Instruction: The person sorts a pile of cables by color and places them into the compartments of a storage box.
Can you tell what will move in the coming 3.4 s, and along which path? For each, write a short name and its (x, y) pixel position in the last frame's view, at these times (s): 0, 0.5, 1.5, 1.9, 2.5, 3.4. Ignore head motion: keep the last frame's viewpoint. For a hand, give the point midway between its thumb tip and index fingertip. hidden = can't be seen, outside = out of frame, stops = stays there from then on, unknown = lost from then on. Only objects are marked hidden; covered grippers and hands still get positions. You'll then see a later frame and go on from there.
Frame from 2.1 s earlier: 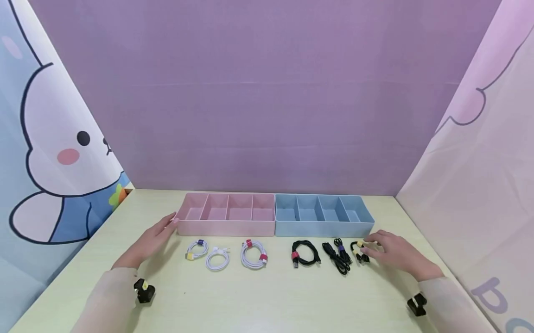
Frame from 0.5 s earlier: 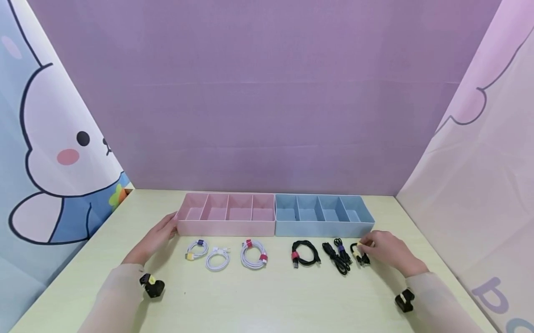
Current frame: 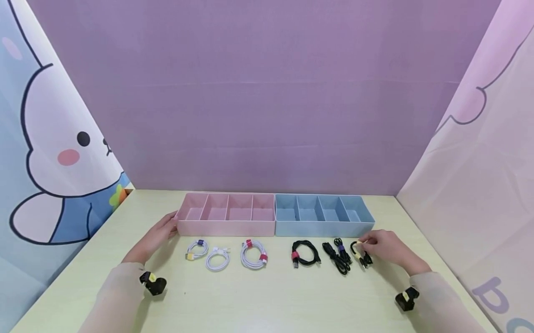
small black cable with yellow ties: (360, 253) (358, 250) (353, 241) (351, 237) (342, 232) (330, 223)
right hand: (358, 246) (355, 241) (350, 232) (348, 229) (339, 224) (326, 216)

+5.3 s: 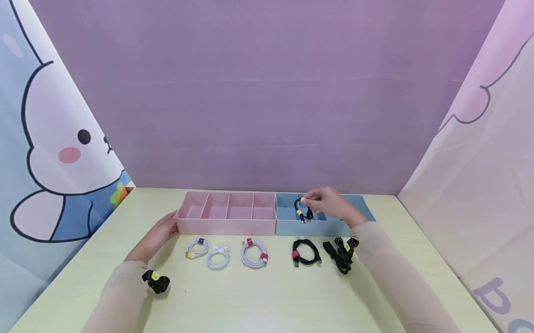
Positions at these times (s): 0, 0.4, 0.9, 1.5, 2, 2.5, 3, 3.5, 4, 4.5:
small black cable with yellow ties: (303, 210) (298, 207) (293, 207) (290, 207) (284, 216) stops
right hand: (300, 201) (296, 199) (290, 198) (287, 198) (289, 197) (291, 201) (293, 208) (301, 213) (311, 218) (320, 223)

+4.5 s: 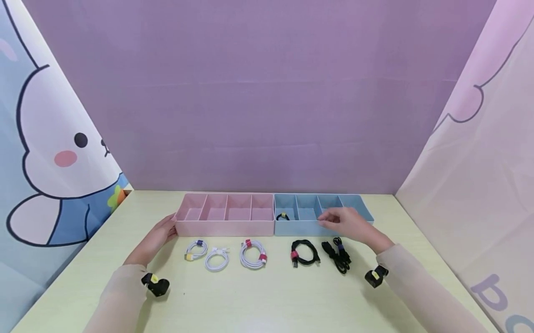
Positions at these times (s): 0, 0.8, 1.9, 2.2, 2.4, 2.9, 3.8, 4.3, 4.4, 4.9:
black cable with blue tie: (341, 250) (341, 250) (342, 250) (342, 250) (342, 251) (342, 250) (341, 243) (338, 238) (338, 238) (332, 233)
right hand: (318, 223) (333, 234) (340, 249) (341, 251) (342, 252) (344, 253) (342, 246) (340, 240) (338, 239) (332, 235)

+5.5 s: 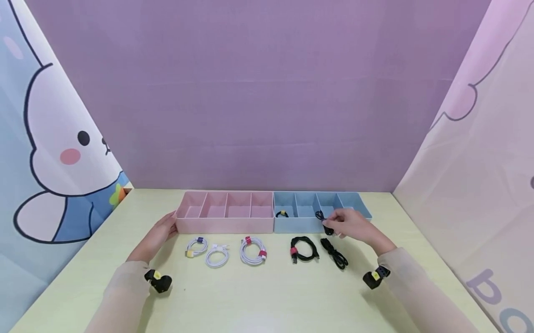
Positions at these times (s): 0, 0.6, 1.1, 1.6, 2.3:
black cable with blue tie: (325, 223) (319, 218) (312, 213) (306, 210) (297, 204)
right hand: (323, 225) (318, 220) (311, 216) (305, 212) (296, 207)

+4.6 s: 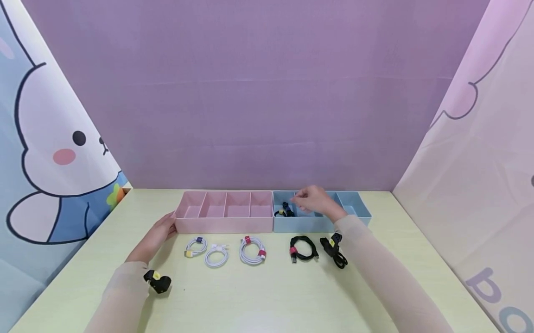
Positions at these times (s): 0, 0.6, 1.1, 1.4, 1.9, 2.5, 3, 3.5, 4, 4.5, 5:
right hand: (289, 203) (294, 206) (298, 210) (302, 215) (308, 220) (318, 229) (321, 235) (325, 241) (328, 246) (329, 249) (328, 251)

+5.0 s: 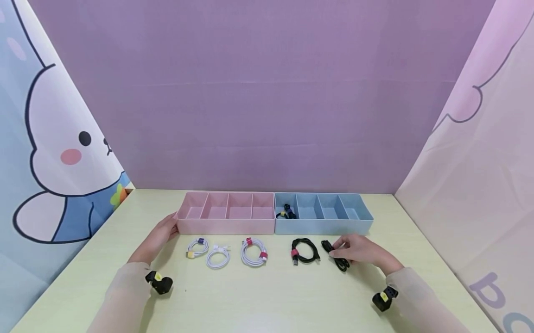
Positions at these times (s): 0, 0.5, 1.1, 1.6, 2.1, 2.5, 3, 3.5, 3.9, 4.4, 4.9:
plain black bundled cable: (335, 255) (335, 255) (334, 256) (333, 254) (332, 249) (330, 244) (324, 236) (319, 232) (315, 228) (310, 223) (306, 217)
right hand: (330, 253) (331, 256) (331, 257) (330, 255) (329, 248) (327, 244) (321, 237) (315, 232) (312, 228) (307, 223) (302, 217)

